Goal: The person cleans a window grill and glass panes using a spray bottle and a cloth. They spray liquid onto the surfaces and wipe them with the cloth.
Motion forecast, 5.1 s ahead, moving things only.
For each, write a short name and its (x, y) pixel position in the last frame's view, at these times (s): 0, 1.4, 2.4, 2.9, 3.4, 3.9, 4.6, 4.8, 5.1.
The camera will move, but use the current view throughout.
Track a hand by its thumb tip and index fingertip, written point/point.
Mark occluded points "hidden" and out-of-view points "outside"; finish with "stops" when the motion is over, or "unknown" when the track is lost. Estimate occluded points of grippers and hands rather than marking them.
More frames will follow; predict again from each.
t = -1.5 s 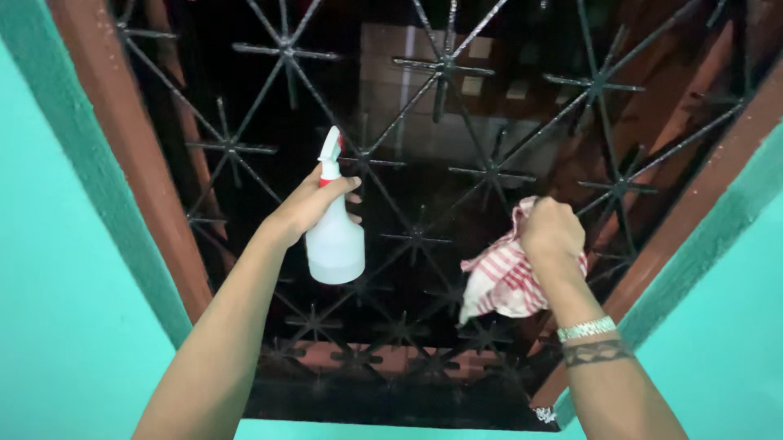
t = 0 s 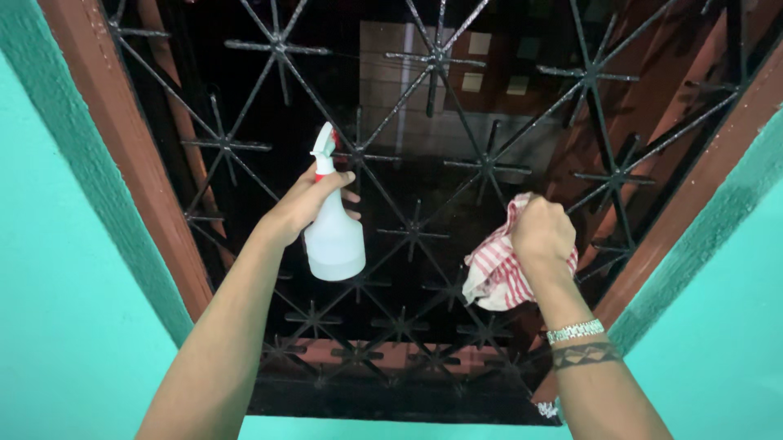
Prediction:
red and white checkered cloth: (504, 260) (530, 287) (461, 270) (477, 286) (454, 283) (444, 279) (435, 284) (417, 287) (420, 258)
right hand: (528, 216)/(530, 214) (546, 260)/(541, 229) (480, 223)/(491, 179) (483, 229)/(511, 190) (469, 253)/(490, 210) (462, 230)/(467, 191) (459, 245)/(470, 207) (440, 246)/(450, 208) (445, 217)/(447, 186)

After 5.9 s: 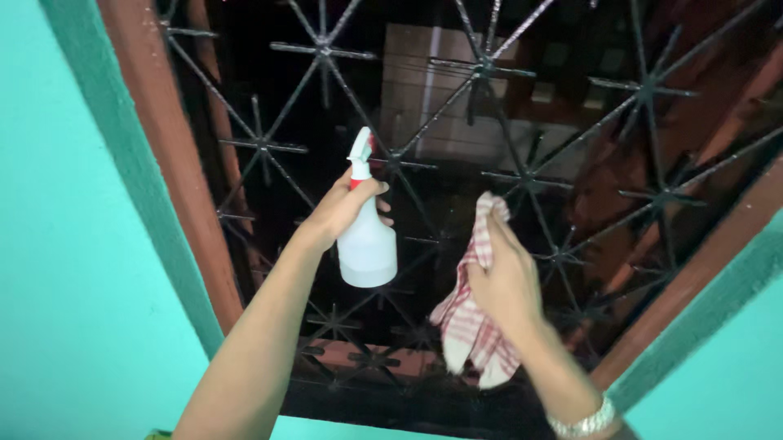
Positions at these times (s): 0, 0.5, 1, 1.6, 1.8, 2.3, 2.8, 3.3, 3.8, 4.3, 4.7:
red and white checkered cloth: (475, 306) (480, 295) (484, 297) (487, 302) (502, 304) (499, 303) (445, 309) (412, 312) (409, 325) (413, 308) (416, 312)
right hand: (479, 257)/(483, 207) (468, 251)/(457, 231) (475, 252)/(461, 228) (485, 260)/(456, 230) (493, 257)/(467, 218) (490, 248)/(460, 219) (454, 257)/(452, 208) (408, 248)/(444, 205) (409, 267)/(440, 216) (416, 283)/(423, 232) (410, 250)/(423, 215)

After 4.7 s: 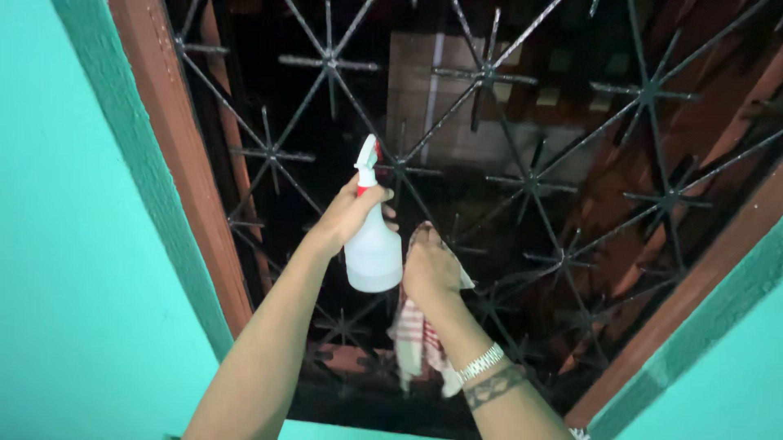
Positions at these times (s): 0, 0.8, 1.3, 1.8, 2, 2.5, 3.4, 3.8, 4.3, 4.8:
red and white checkered cloth: (423, 318) (420, 321) (453, 314) (455, 303) (436, 306) (438, 304) (496, 311) (535, 175) (520, 207) (523, 323)
right hand: (416, 257)/(428, 222) (418, 261)/(422, 231) (485, 296)/(498, 252) (461, 264)/(469, 258) (465, 261)/(469, 252) (446, 281)/(468, 245) (540, 280)/(532, 266) (523, 167)/(536, 133) (506, 236)/(510, 192) (514, 289)/(499, 263)

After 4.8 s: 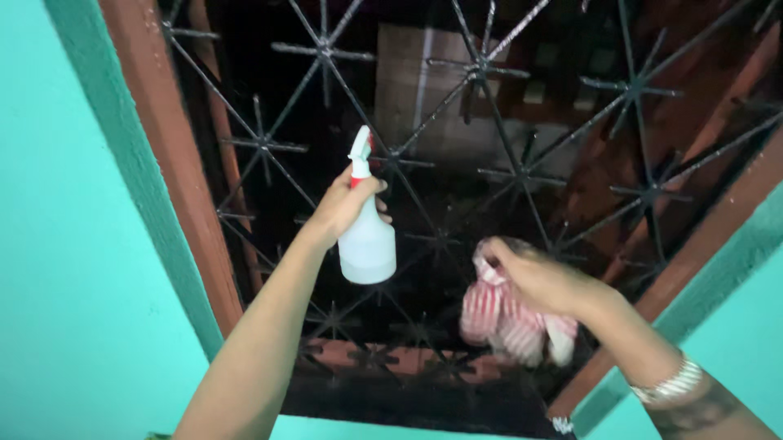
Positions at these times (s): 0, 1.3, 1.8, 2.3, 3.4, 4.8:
red and white checkered cloth: (513, 310) (530, 201) (640, 199) (620, 241) (609, 221) (586, 235)
right hand: (505, 278)/(490, 252) (524, 217)/(511, 191) (654, 203)/(680, 170) (611, 250)/(626, 231) (610, 231)/(620, 195) (599, 222)/(617, 189)

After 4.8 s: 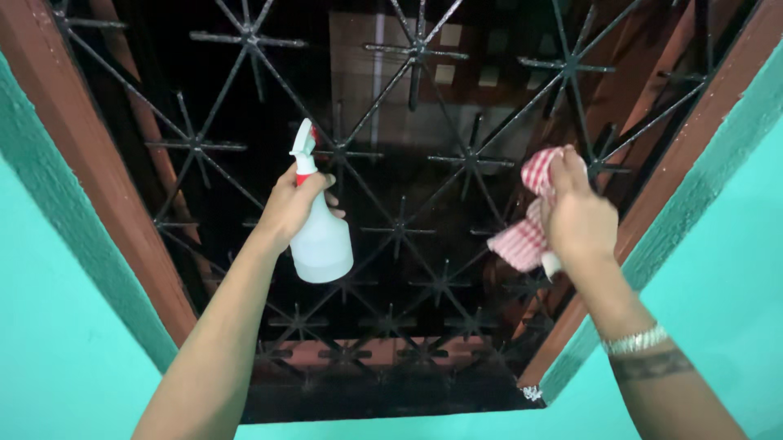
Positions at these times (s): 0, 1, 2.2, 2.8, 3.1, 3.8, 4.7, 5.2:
red and white checkered cloth: (535, 214) (524, 231) (609, 183) (621, 210) (543, 236) (556, 239) (578, 226) (570, 249)
right hand: (546, 200)/(559, 166) (531, 199)/(531, 176) (625, 177)/(667, 144) (645, 188)/(659, 167) (538, 235)/(543, 191) (549, 217)/(539, 181) (574, 213)/(565, 195) (605, 233)/(611, 212)

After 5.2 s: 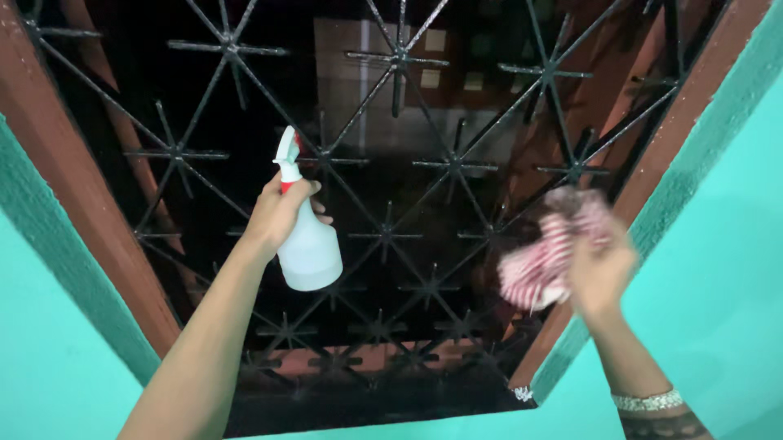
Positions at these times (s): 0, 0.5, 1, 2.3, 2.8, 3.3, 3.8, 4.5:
red and white checkered cloth: (553, 249) (554, 257) (554, 235) (552, 242) (583, 283) (591, 308) (565, 290) (554, 297)
right hand: (586, 233)/(591, 212) (563, 262)/(573, 230) (566, 209)/(585, 179) (573, 210)/(579, 189) (584, 238)/(599, 218) (595, 262)/(604, 256) (551, 244)/(565, 230) (551, 250)/(573, 225)

